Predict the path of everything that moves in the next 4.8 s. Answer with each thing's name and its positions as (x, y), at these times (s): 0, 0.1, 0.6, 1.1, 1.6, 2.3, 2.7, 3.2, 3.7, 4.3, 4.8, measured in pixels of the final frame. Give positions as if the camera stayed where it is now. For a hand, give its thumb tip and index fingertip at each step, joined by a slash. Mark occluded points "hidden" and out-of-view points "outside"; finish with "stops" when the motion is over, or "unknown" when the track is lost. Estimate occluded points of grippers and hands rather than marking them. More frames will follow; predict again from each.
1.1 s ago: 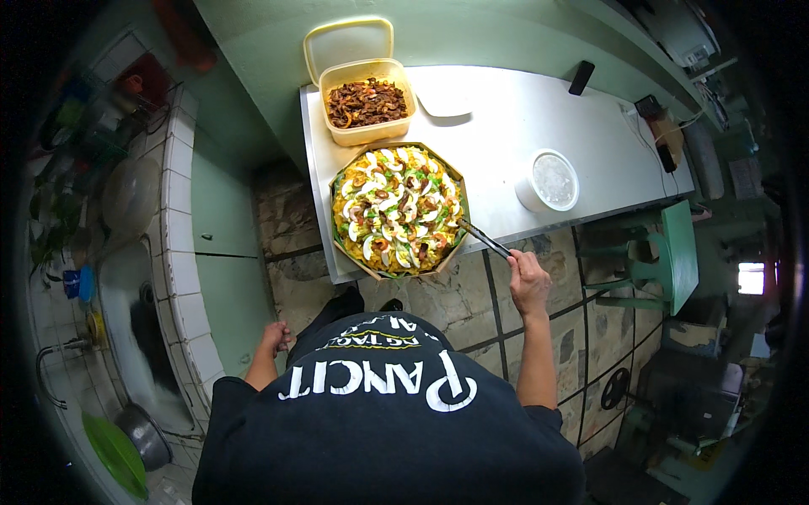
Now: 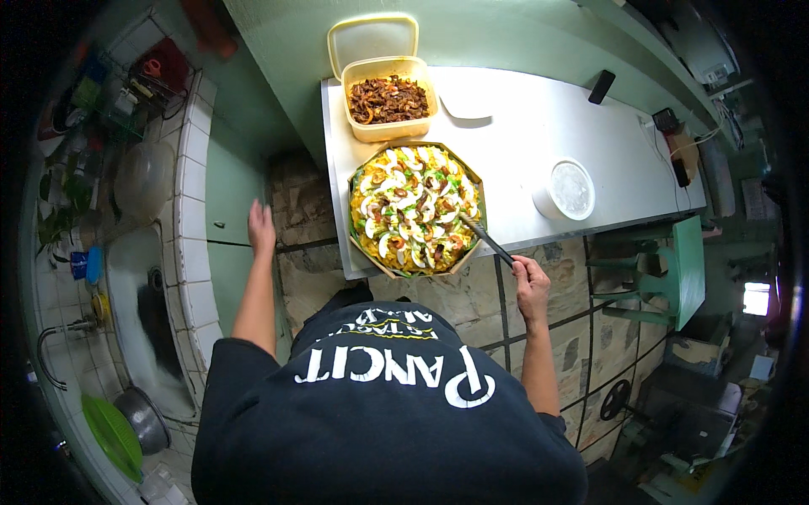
black kitchen tongs: (488, 240) (498, 237) (454, 273) (463, 269) (458, 238) (500, 223) (498, 218) (488, 196) (530, 247) (532, 220) (512, 173)
yellow-rimmed plastic container lid: (373, 40) (373, 40) (384, 40) (383, 41) (379, 40) (373, 38) (373, 38) (373, 38) (383, 41) (395, 85) (388, 88)
left hand: (266, 207)/(255, 199) (285, 136)/(273, 123) (378, 31)/(376, 15) (372, 30)/(370, 17) (371, 30)/(368, 18) (268, 272)/(251, 253) (278, 277)/(266, 268) (270, 225)/(256, 213) (364, 35)/(359, 19) (380, 126)/(385, 120) (455, 103)/(456, 96)
right hand: (517, 261)/(515, 257) (520, 263)/(519, 258) (479, 300)/(482, 295) (490, 287)/(490, 286) (489, 258)/(487, 257) (523, 244)/(521, 247) (527, 230)/(527, 233) (518, 209)/(518, 211) (550, 275)/(548, 276) (552, 249)/(549, 249) (521, 205)/(522, 196)

